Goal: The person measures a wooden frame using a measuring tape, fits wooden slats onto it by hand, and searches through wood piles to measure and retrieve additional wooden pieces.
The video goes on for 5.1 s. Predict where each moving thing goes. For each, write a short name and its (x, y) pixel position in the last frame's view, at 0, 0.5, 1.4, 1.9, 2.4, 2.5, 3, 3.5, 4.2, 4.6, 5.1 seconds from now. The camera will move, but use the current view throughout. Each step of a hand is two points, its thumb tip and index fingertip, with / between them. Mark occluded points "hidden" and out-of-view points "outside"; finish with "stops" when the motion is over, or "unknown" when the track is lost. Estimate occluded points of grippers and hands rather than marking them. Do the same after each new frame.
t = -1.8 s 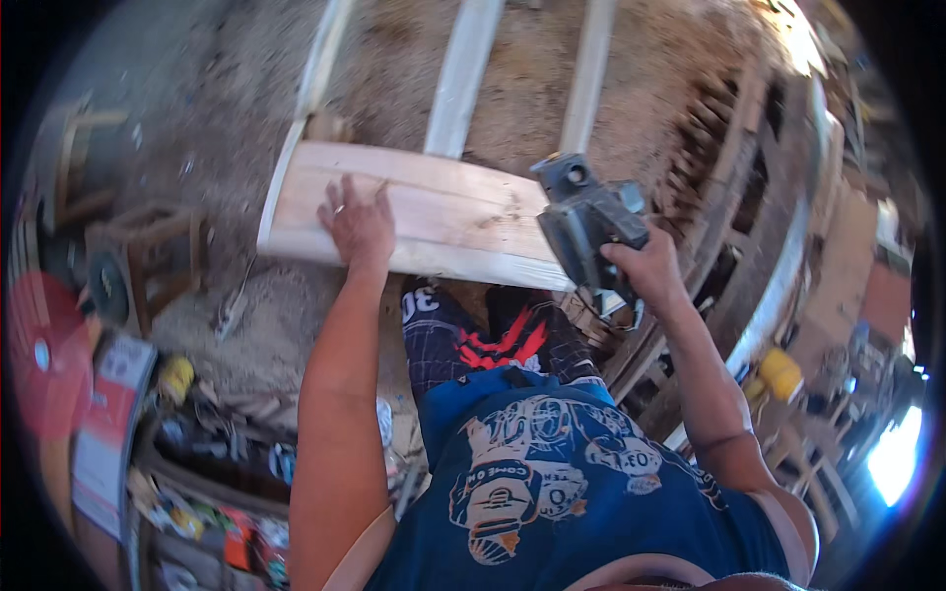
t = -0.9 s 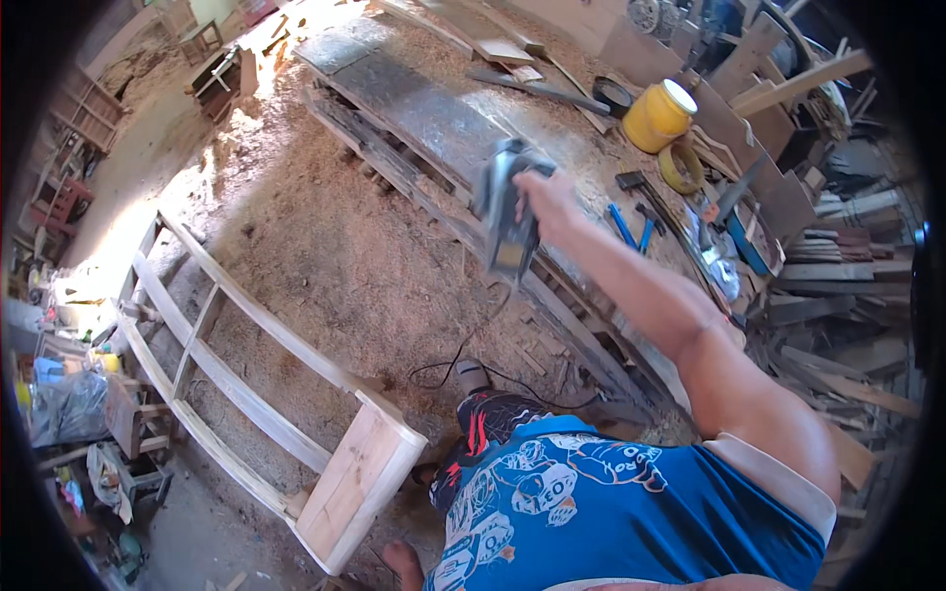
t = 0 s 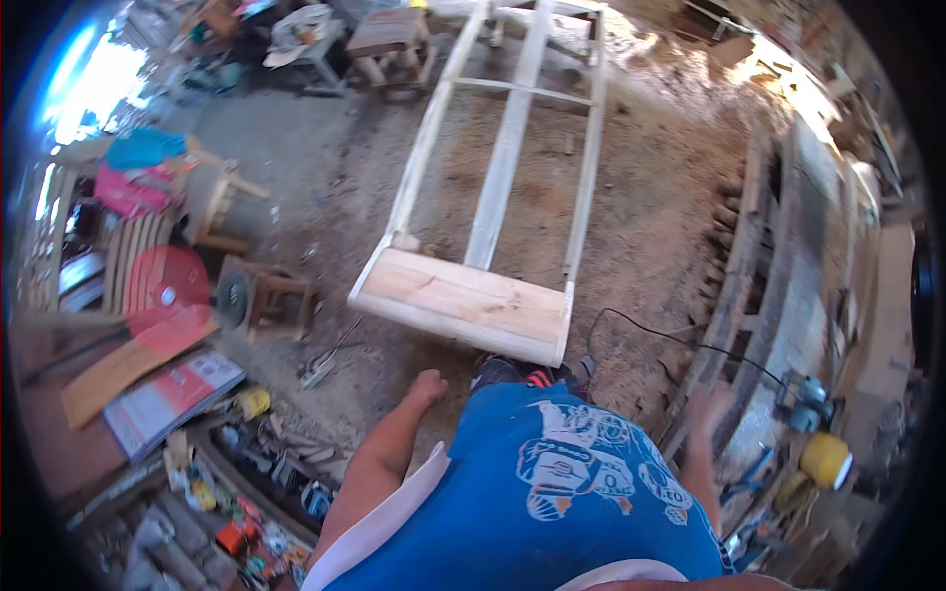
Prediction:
orange and black tape measure: hidden hidden hidden (702, 571) (684, 560) (680, 558) (712, 521) (613, 322) (603, 353) (587, 334) (593, 404)
left hand: (444, 385)/(438, 386) (414, 355)/(408, 349) (435, 359)/(431, 351) (475, 325)/(464, 320) (481, 327)/(464, 318) (468, 313)/(454, 315) (423, 362)/(416, 350) (492, 289)/(502, 287) (585, 330)/(590, 324) (570, 329)/(572, 325) (482, 227)/(484, 227)
right hand: (702, 395)/(710, 388) (637, 411)/(640, 401) (628, 414)/(629, 410) (687, 439)/(688, 441) (685, 557)/(680, 558) (679, 556)/(676, 566) (722, 522)/(724, 515) (638, 348)/(630, 312) (614, 323)/(598, 328) (561, 338)/(580, 320) (593, 401)/(596, 398)

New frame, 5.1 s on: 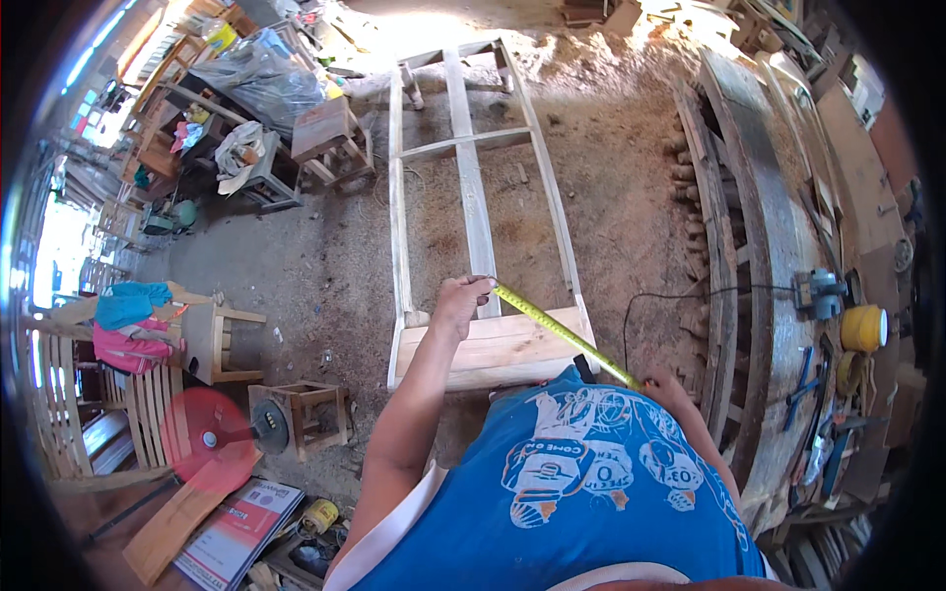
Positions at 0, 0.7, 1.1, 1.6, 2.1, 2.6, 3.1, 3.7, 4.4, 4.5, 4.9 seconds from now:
orange and black tape measure: (650, 389) (644, 425) (611, 428) (592, 436) (588, 435) (589, 435) (590, 437) (591, 437) (596, 415) (613, 413) (676, 431)
left hand: (495, 283)/(496, 282) (499, 354)/(498, 364) (508, 347)/(497, 340) (537, 324)/(518, 317) stops
right hand: (645, 390)/(646, 385) (640, 431)/(644, 432) (605, 423)/(609, 425) (585, 427)/(589, 435) (584, 421)/(581, 432) (584, 420)/(585, 431) (586, 422)/(584, 432) (587, 421)/(584, 430) (598, 397)/(592, 403) (623, 388)/(617, 394) (697, 397)/(691, 402)

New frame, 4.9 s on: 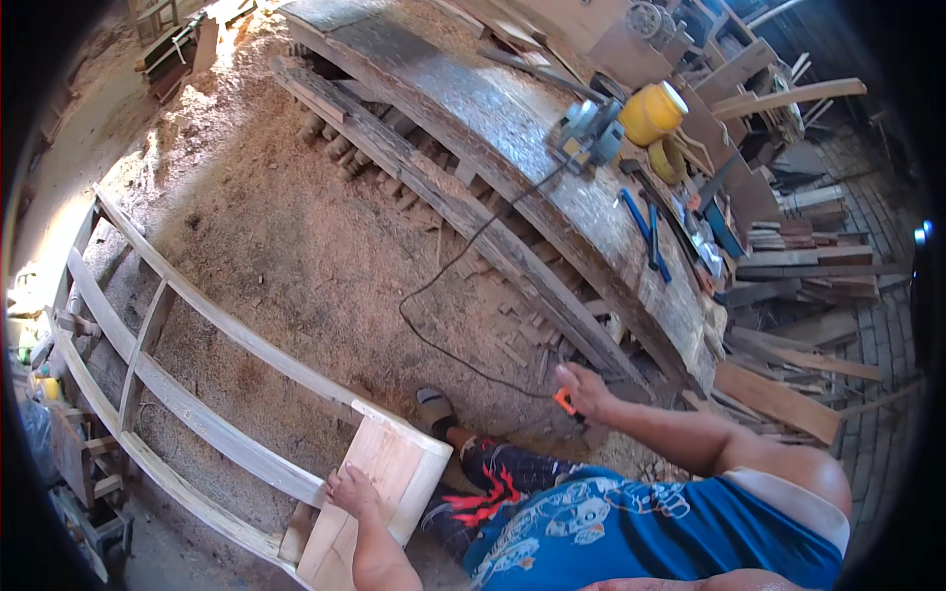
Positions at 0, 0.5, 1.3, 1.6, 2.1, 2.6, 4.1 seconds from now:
orange and black tape measure: (569, 402) (603, 315) hidden hidden (620, 177) (620, 177) hidden
long reddish wooden slat: hidden hidden (550, 30) (550, 30) (550, 30) (539, 45) (375, 218)
left hand: (349, 465)/(336, 471) (355, 456)/(343, 461) (518, 140)/(491, 118) (518, 142)/(488, 121) (519, 143)/(490, 137) (517, 145)/(492, 147) (448, 295)/(442, 302)
right hand: (559, 372)/(556, 373) (604, 314)/(617, 314) (535, 68)/(544, 72) (521, 63)/(539, 63) (581, 51)/(585, 57) (534, 68)/(540, 66) (421, 253)/(424, 264)

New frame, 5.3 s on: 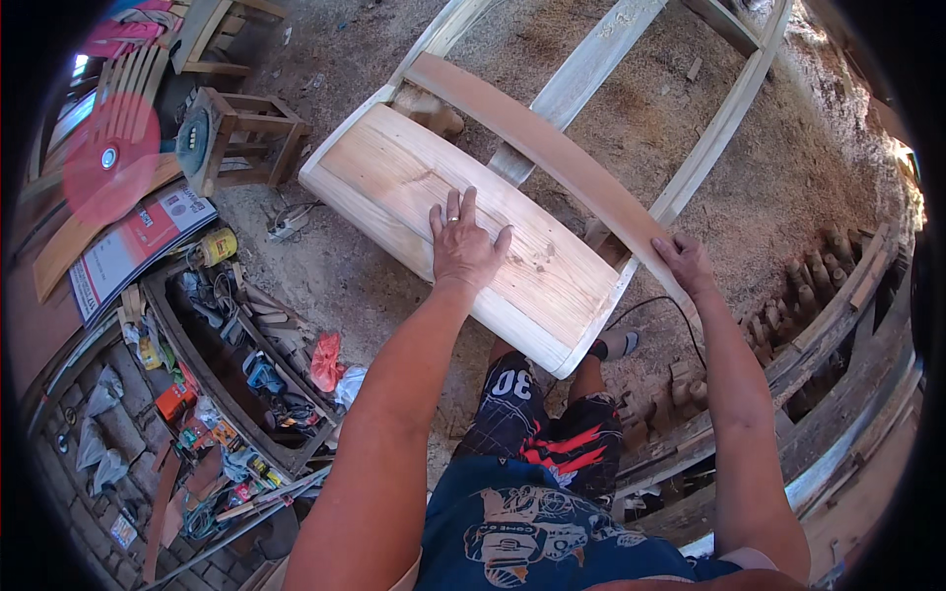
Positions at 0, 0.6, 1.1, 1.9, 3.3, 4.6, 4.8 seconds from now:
long reddish wooden slat: (559, 155) (548, 157) (553, 160) (574, 176) (594, 195) (555, 165) (561, 167)
right hand: (655, 242)/(672, 258) (646, 245)/(665, 256) (650, 240)/(666, 254) (647, 234)/(657, 241) stops

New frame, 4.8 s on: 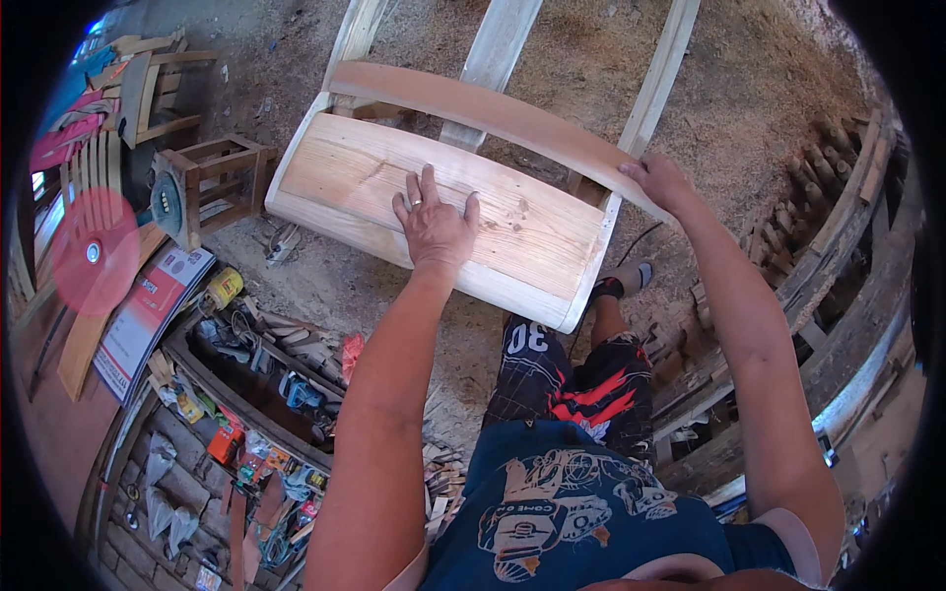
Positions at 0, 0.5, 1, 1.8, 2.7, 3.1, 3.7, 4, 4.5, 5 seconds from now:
long reddish wooden slat: (514, 118) (521, 121) (491, 110) (479, 109) stops
left hand: (473, 195)/(438, 202) (477, 198)/(439, 192) (486, 205)/(467, 178) (432, 57)/(424, 72) stops
right hand: (623, 168)/(640, 172) (527, 116)/(545, 101) (516, 102)/(541, 115) (522, 108)/(543, 118) stops

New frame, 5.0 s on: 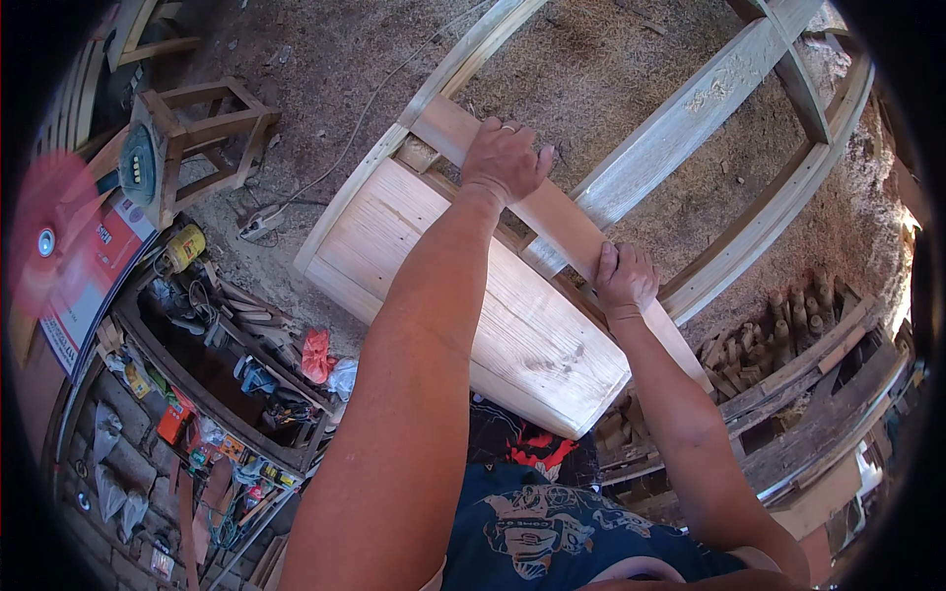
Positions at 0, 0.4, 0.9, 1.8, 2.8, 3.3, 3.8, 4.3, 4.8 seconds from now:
long reddish wooden slat: (568, 228) (567, 228) (569, 228) (569, 228) (566, 224) (569, 226) (587, 249) (637, 299) (622, 284)
left hand: (549, 149)/(527, 148) (550, 149)/(526, 148) (549, 148)/(526, 147) (550, 149)/(526, 148) (551, 149)/(527, 146) (553, 149)/(528, 149) (553, 193)/(546, 154) (540, 353)/(546, 316) (549, 348)/(545, 330)
right hand: (607, 244)/(617, 255) (607, 245)/(617, 256) (607, 244)/(617, 256) (607, 245)/(616, 257) (607, 244)/(617, 255) (609, 242)/(619, 253) (592, 242)/(597, 241) (692, 445)/(704, 441) (671, 518)/(671, 518)

